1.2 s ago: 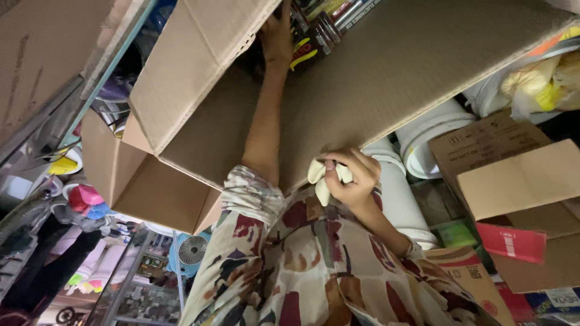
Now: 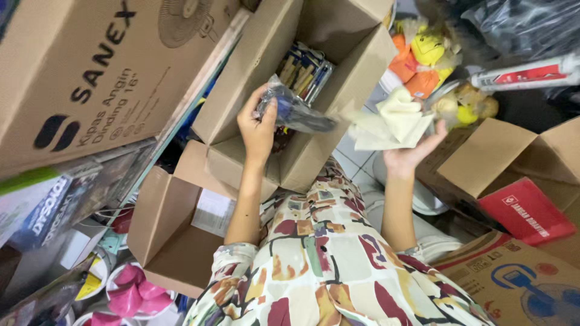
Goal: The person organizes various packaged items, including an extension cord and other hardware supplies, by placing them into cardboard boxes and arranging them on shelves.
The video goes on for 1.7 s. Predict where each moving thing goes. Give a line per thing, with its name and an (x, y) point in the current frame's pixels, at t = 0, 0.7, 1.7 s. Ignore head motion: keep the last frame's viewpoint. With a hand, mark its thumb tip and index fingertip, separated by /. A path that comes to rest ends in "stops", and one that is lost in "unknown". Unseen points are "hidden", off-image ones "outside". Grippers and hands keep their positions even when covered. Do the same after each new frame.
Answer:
cream cloth: (390, 122) (348, 208) (359, 215)
plastic-wrapped blue and black extension cord: (292, 109) (325, 199) (329, 199)
left hand: (275, 100)/(271, 85) (308, 202)/(324, 188) (277, 155)/(306, 148)
right hand: (443, 123)/(420, 101) (323, 214)/(351, 194) (372, 255)/(352, 208)

